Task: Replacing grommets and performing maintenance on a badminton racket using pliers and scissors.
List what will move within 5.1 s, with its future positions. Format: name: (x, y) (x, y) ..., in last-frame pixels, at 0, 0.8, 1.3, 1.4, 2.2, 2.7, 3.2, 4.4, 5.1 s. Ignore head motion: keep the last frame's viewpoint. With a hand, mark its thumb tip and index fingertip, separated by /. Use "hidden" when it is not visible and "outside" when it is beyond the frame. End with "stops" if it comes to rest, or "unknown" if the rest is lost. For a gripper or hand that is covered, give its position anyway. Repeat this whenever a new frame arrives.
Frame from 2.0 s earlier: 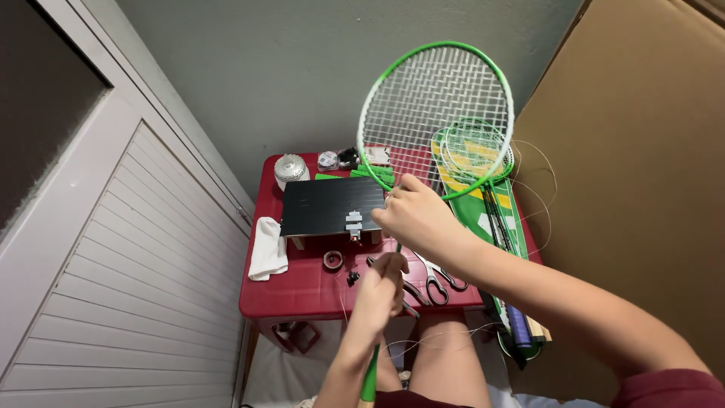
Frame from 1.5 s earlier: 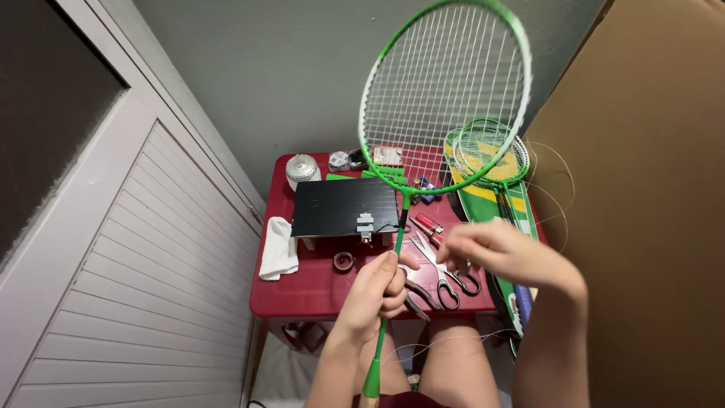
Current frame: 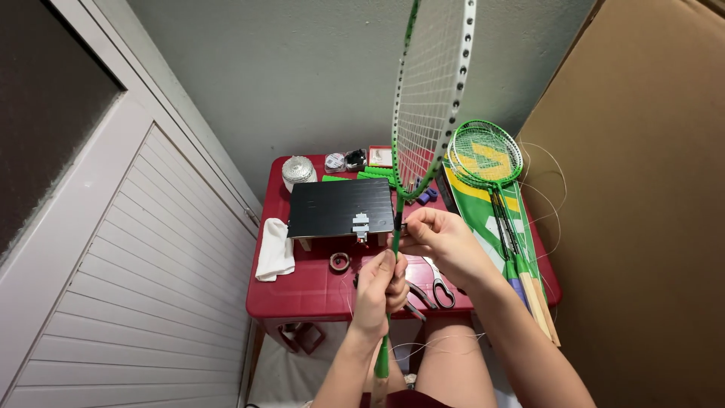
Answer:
green and white badminton racket: (400, 201) (366, 173) (376, 172) (375, 175) (372, 179) (361, 181) (361, 181) (356, 188) (369, 178)
strip of black tape: (403, 228) (381, 204) (384, 193) (384, 196) (373, 203) (361, 209) (357, 209) (356, 213) (368, 207)
left hand: (386, 252)/(396, 276) (370, 228)/(403, 230) (406, 221)/(354, 181) (406, 216)/(364, 185) (380, 212)/(380, 202) (367, 207)/(370, 212) (363, 205)/(363, 213) (362, 209)/(362, 215) (374, 227)/(393, 228)
right hand: (413, 222)/(409, 228) (392, 324)/(372, 327) (404, 301)/(400, 282) (403, 304)/(401, 284) (404, 308)/(399, 290) (402, 314)/(396, 296) (411, 330)/(389, 320) (409, 327)/(393, 312) (404, 317)/(399, 293)

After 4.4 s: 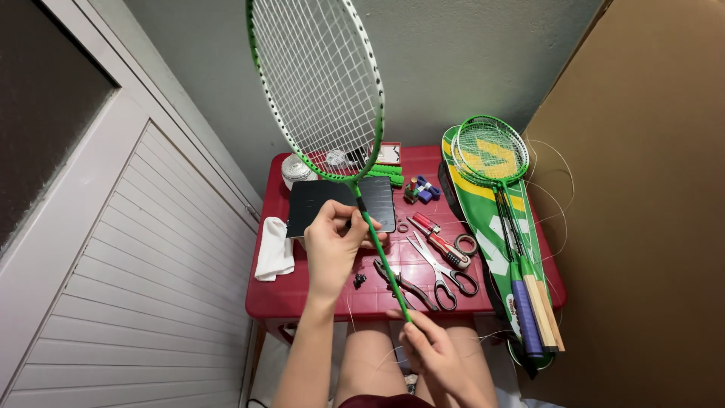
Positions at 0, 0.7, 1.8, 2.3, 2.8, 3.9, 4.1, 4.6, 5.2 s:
green and white badminton racket: (355, 186) (368, 177) (373, 187) (376, 189) (376, 191) (377, 196) (374, 195) (380, 196) (381, 195)
strip of black tape: (353, 214) (366, 207) (380, 213) (382, 213) (381, 215) (384, 218) (382, 219) (385, 219) (386, 214)
left hand: (359, 209)/(360, 216) (372, 228)/(392, 229) (372, 239)/(384, 249) (376, 243)/(388, 252) (375, 244)/(388, 252) (374, 240)/(387, 261) (371, 240)/(385, 262) (387, 246)/(397, 254) (381, 242)/(391, 262)
right hand: (408, 329)/(392, 313) (403, 319)/(399, 294) (383, 222)/(381, 214) (388, 227)/(387, 212) (388, 223)/(384, 216) (392, 222)/(387, 221) (394, 222)/(385, 212) (389, 227)/(391, 221) (390, 218)/(392, 214)

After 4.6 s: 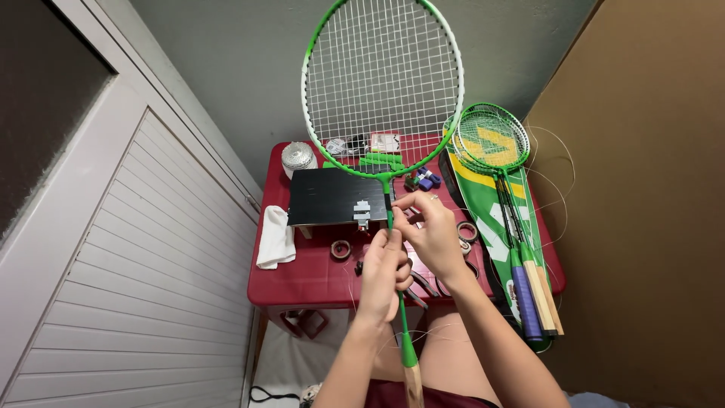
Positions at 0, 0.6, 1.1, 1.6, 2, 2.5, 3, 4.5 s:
green and white badminton racket: (386, 181) (386, 180) (384, 184) (383, 184) (382, 184) (338, 185) (261, 220) (261, 227)
left hand: (393, 232)/(404, 240) (387, 228)/(396, 248) (384, 231)/(394, 249) (383, 228)/(393, 246) (380, 227)/(389, 243) (350, 229)/(366, 242) (279, 266)/(300, 277) (280, 274)/(300, 284)
right hand: (395, 213)/(397, 207) (395, 204)/(398, 200) (383, 217)/(373, 215) (392, 198)/(384, 205) (403, 194)/(392, 200) (436, 179)/(405, 176) (360, 255)/(364, 251) (359, 279)/(364, 264)

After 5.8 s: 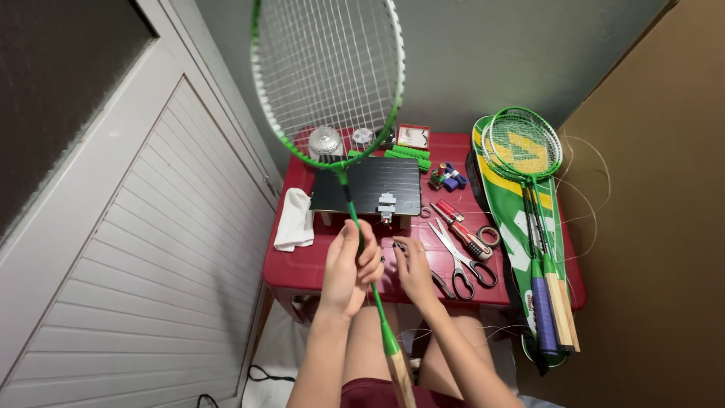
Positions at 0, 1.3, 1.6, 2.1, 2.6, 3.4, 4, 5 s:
green and white badminton racket: (341, 172) (424, 160) (420, 155) (413, 159) (411, 163) (421, 173) (412, 177) (421, 172)
left hand: (347, 222)/(368, 238) (426, 179)/(425, 170) (423, 180)/(421, 175) (422, 181)/(420, 179) (418, 184)/(420, 187) (423, 189)/(431, 190) (423, 191)/(421, 196) (422, 190)/(430, 192)
right hand: (395, 251)/(394, 241) (445, 337)/(447, 315) (449, 330)/(460, 306) (455, 323)/(468, 301) (468, 320)/(479, 295) (453, 328)/(461, 297) (477, 320)/(483, 289) (454, 330)/(459, 297)

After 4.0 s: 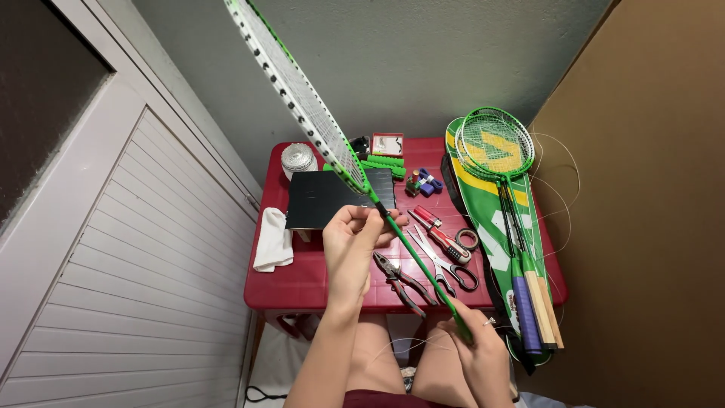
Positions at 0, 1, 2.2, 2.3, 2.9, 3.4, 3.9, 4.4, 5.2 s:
green and white badminton racket: (370, 194) (379, 188) (387, 186) (386, 188) (332, 237) (386, 183) (407, 186) (414, 183) (416, 183)
left hand: (376, 210)/(376, 214) (375, 209)/(386, 208) (378, 213)/(388, 208) (381, 214)/(387, 212) (377, 213)/(382, 208) (354, 229)/(359, 225) (351, 268)/(347, 265) (359, 280)/(356, 278) (354, 273)/(351, 270)
right hand: (448, 329)/(451, 297) (427, 341)/(431, 306) (427, 364)/(415, 321) (421, 359)/(413, 315) (422, 356)/(418, 330) (438, 344)/(430, 319) (448, 342)/(437, 319) stops

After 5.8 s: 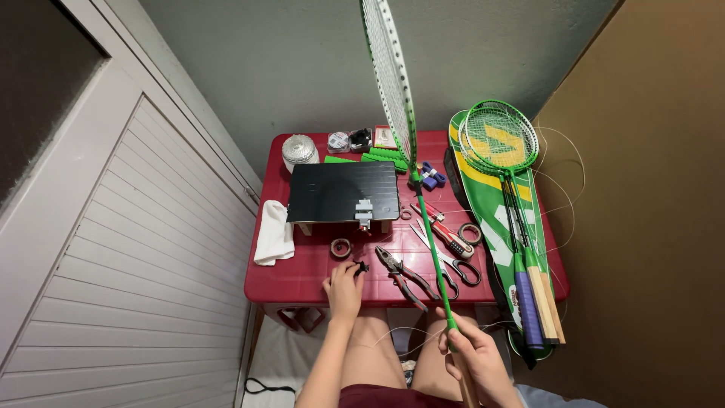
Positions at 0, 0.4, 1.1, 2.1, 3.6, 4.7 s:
green and white badminton racket: (415, 176) (426, 164) (414, 174) (407, 173) (397, 175) (407, 172)
left hand: (363, 273)/(358, 266) (374, 248)/(364, 235) (411, 196)/(416, 189) (405, 195)/(410, 194) (397, 198)/(402, 197) (401, 199)/(409, 190)
right hand: (453, 333)/(439, 311) (464, 336)/(440, 320) (457, 332)/(441, 315) (458, 330)/(439, 316) (442, 331)/(443, 310) (466, 332)/(441, 331)

